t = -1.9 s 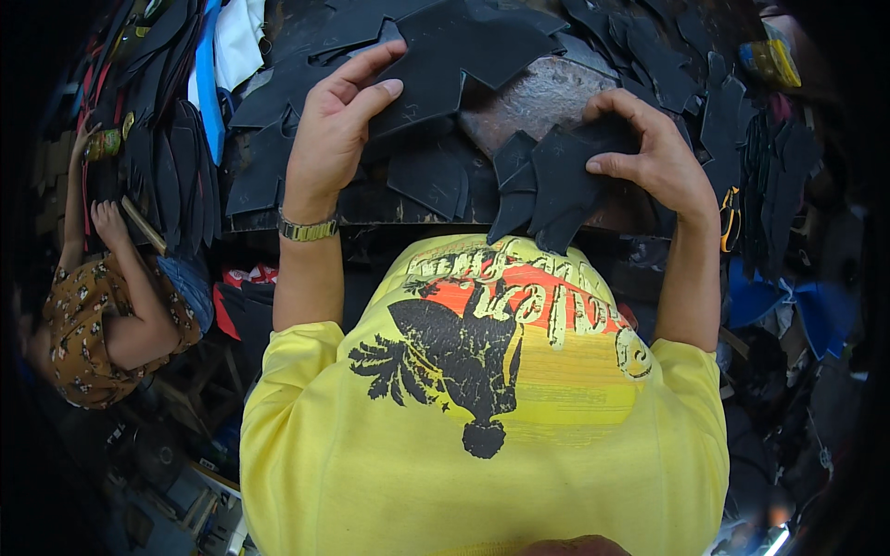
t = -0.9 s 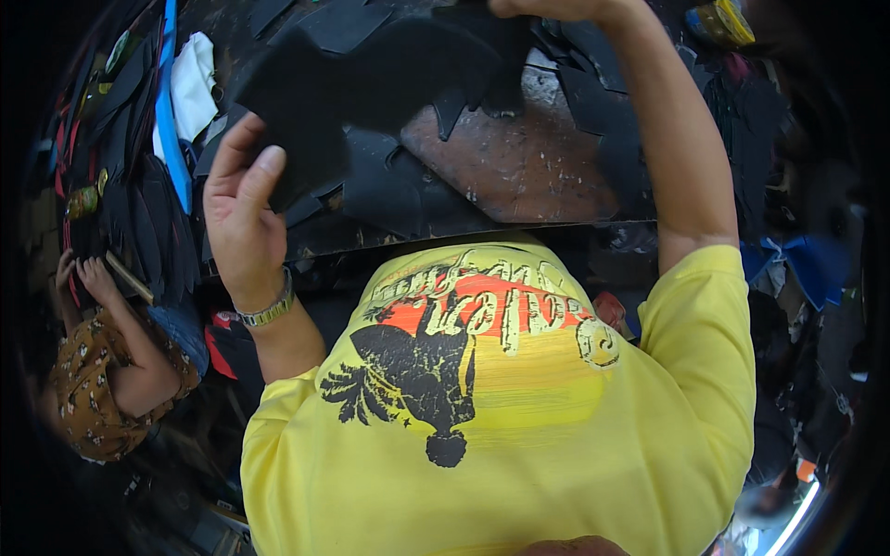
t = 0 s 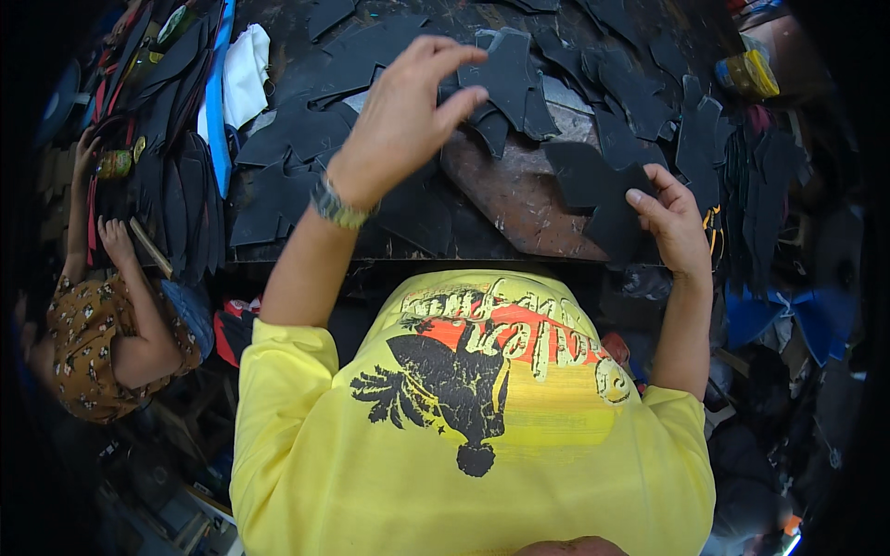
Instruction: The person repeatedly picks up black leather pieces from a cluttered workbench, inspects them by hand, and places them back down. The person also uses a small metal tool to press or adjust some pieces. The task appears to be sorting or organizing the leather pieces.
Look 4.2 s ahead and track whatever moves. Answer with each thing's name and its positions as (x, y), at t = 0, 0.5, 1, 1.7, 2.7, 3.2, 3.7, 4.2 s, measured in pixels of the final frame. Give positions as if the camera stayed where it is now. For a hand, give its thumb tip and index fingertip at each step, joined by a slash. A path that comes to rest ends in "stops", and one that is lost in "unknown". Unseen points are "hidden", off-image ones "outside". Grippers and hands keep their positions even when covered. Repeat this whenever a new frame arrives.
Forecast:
notched black leather piece: (605, 188) (550, 142) (528, 137) (559, 221) (496, 259) (512, 252) (505, 228) (507, 226)
curved black leather piece: (503, 76) (505, 62) (525, 55) hidden (530, 212) (567, 179) (558, 177) (558, 174)
left hand: (478, 92)/(481, 53) (484, 76)/(476, 30) (496, 83)/(491, 66) (511, 193)/(529, 166) (475, 247)/(474, 225) (500, 226)/(502, 195) (499, 202)/(506, 180) (498, 205)/(506, 179)
right hand: (629, 191)/(629, 180) (579, 132)/(577, 119) (548, 119)/(545, 104) (608, 210)/(607, 190) (562, 221)/(566, 183) (620, 172)/(624, 156) (561, 217)/(584, 222) (559, 214)/(580, 223)

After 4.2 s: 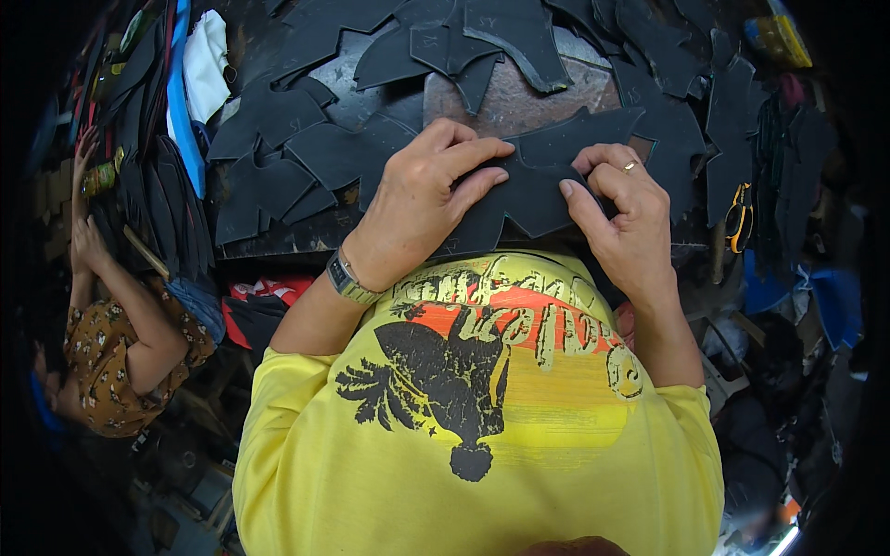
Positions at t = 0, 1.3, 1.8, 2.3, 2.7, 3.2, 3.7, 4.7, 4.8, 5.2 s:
notched black leather piece: (508, 202) (510, 206) (523, 209) (544, 208) (549, 207) (543, 211) (555, 210) (733, 194) (768, 182) (769, 176)
curved black leather piece: (567, 139) (582, 146) (587, 145) (644, 122) (632, 98) (618, 99) (614, 138) (761, 165) (781, 156) hidden
left hand: (497, 177)/(505, 147) (472, 206)/(517, 163) (498, 205)/(526, 172) (572, 177)/(613, 130) (580, 168)/(618, 130) (564, 175)/(600, 124) (552, 201)/(565, 125) (489, 87)/(500, 56) (449, 58)/(452, 22) (464, 37)/outside
right hand: (569, 187)/(594, 197) (567, 212)/(587, 210) (573, 191)/(591, 196) (588, 191)/(612, 190) (601, 190)/(611, 186) (605, 175)/(613, 194) (594, 192)/(601, 170) (778, 208)/(776, 220) (793, 208)/(788, 215) (775, 200)/(772, 216)

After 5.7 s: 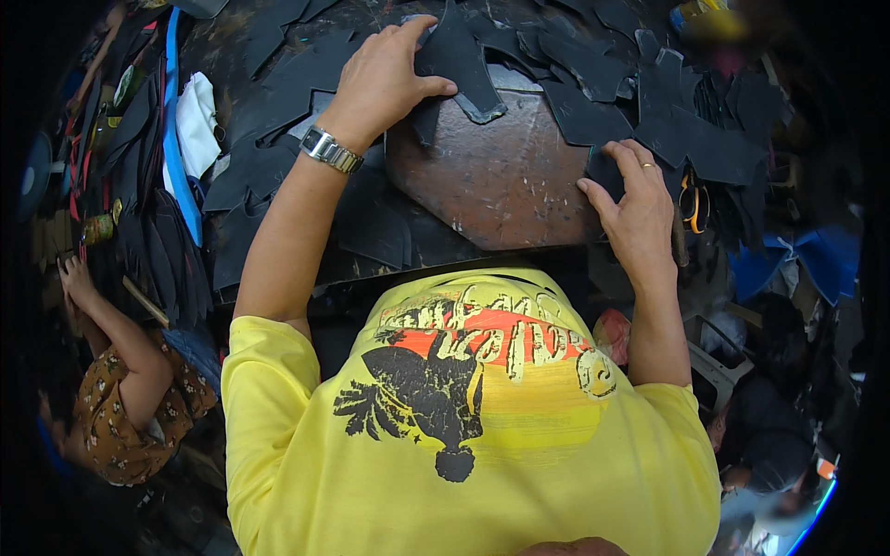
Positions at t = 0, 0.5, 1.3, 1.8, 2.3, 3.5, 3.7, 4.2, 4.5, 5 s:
curved black leather piece: (456, 63) (452, 62) (483, 187) (468, 178) (466, 175) (471, 192) (468, 186) (466, 181) (474, 184) (479, 186)
notched black leather piece: (606, 170) (613, 170) (717, 127) (541, 235) (540, 231) (528, 239) (521, 232) (503, 244) (491, 228) (497, 233)
left hand: (447, 82)/(434, 20) (428, 63)/(403, 31) (461, 211)/(453, 156) (494, 236)/(500, 198) (496, 226)/(495, 193) (485, 266)/(494, 247) (487, 253)/(494, 233) (468, 252)/(483, 217) (448, 236)/(464, 200) (459, 233)/(472, 195)
right hand: (589, 185)/(608, 145) (619, 164)/(633, 132) (761, 130)/(754, 105) (561, 199)/(562, 188) (559, 193)/(561, 184) (551, 216)/(550, 192) (550, 209)/(545, 190) (517, 259)/(503, 222) (528, 250)/(501, 223) (515, 261)/(492, 226)

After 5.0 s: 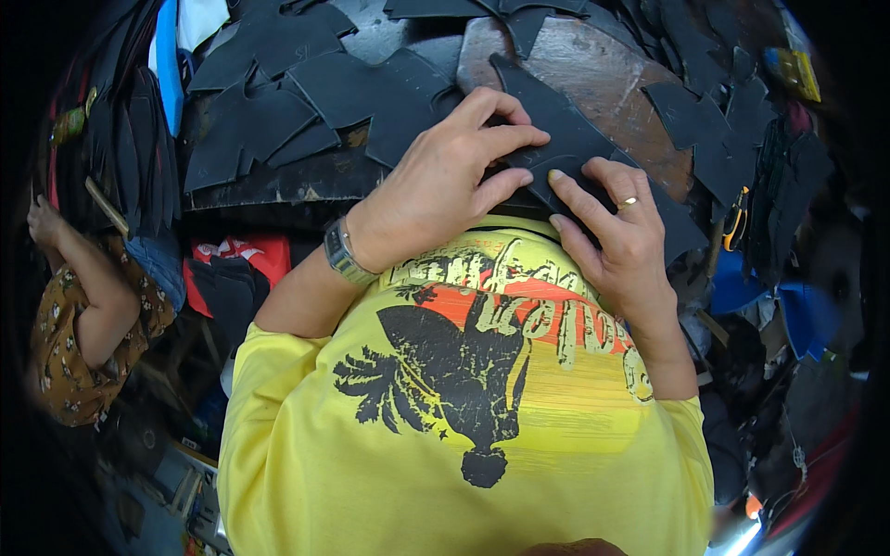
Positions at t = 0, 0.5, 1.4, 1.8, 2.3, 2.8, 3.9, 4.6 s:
curved black leather piece: (559, 128) (549, 121) (587, 182) (771, 146) stops
notched black leather piece: (570, 188) (576, 200) (594, 214) (750, 193) (761, 206) stops
notched black leather piece: (702, 131) (702, 131) (702, 131) (702, 131) (702, 131) (657, 137) (654, 217) (624, 183)
curved black leather piece: outside outside outside outside outside outside (577, 112) (559, 105)
left hand: (517, 172)/(548, 135) (534, 218)/(565, 169) (589, 173)/(619, 153) (588, 147)/(633, 134) (556, 140)/(581, 130) (473, 2)/outside (523, 62)/(544, 53) (547, 165)/(619, 162)
right hand: (564, 219)/(557, 176) (563, 238)/(585, 168) (622, 200)/(642, 170) (775, 202)/(784, 198) (700, 147)/(737, 114) (690, 160)/(712, 109) (678, 177)/(686, 162) (640, 137)/(641, 133)

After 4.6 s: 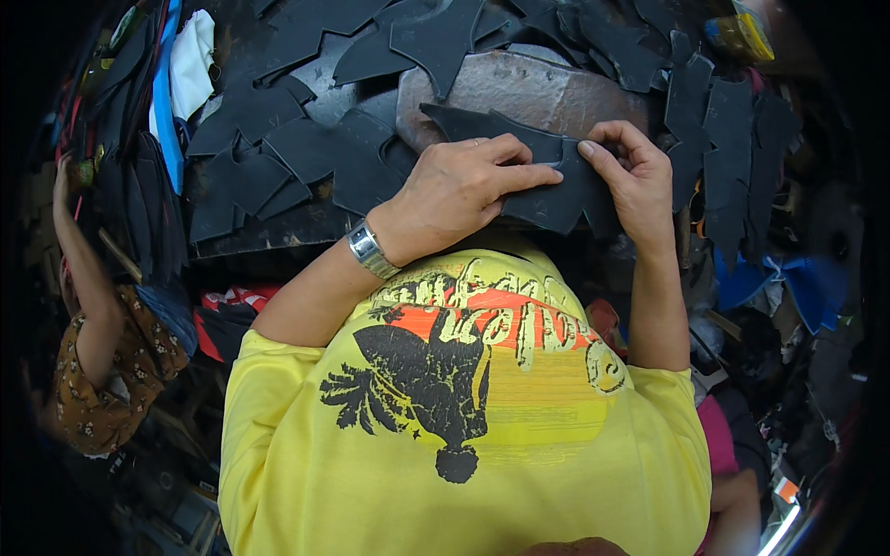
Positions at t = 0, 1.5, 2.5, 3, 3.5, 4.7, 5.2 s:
notched black leather piece: (573, 192) (553, 192) (552, 194) (543, 183) (524, 177) (526, 190) (540, 190)
curved black leather piece: (498, 132) (496, 141) (495, 133) (516, 134) (502, 139) (501, 140) (495, 133)
left hand: (496, 189)/(560, 173) (491, 218)/(520, 196) (503, 202)/(525, 192) (506, 177)/(536, 122) (460, 161)/(483, 132) (449, 220)/(489, 185) (499, 239)/(526, 185)
right hand: (582, 145)/(584, 141) (557, 173)/(569, 153) (557, 174)/(562, 144) (542, 204)/(536, 163) (532, 212)/(538, 159) (527, 231)/(537, 166) (525, 214)/(542, 133)

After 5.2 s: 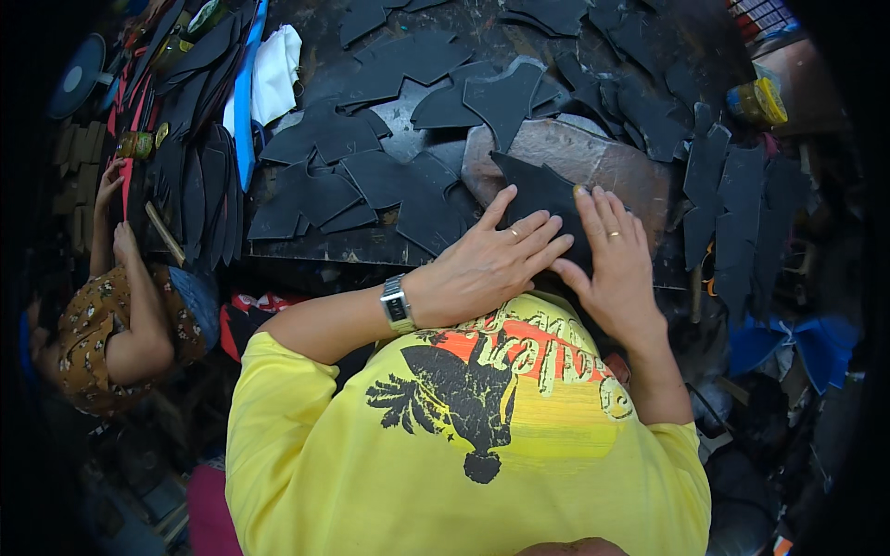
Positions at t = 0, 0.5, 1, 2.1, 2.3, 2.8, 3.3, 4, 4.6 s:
notched black leather piece: (573, 243) (592, 249) (610, 255) (555, 251) (554, 252) (560, 253) (571, 252) (575, 256) (564, 250)
curved black leather piece: (540, 190) (524, 172) (522, 190) hidden hidden hidden hidden hidden hidden
curved black leather piece: (503, 97) (498, 95) (580, 54) (617, 192) (615, 192) (617, 194) (620, 192) (622, 194) (633, 184)
left hand: (533, 284)/(561, 239) (600, 257)/(609, 190) (596, 265)/(619, 221) (556, 227)/(563, 206) (548, 230)/(559, 207) (557, 232)/(564, 213) (536, 250)/(570, 217) (545, 254)/(589, 221) (596, 217)/(620, 157)
right hand: (558, 264)/(580, 194) (500, 117)/(524, 71) (618, 71)/(626, 33) (607, 228)/(626, 232) (606, 229)/(624, 231) (604, 227)/(624, 231) (608, 238)/(625, 235) (610, 238)/(621, 238) (608, 224)/(621, 226)

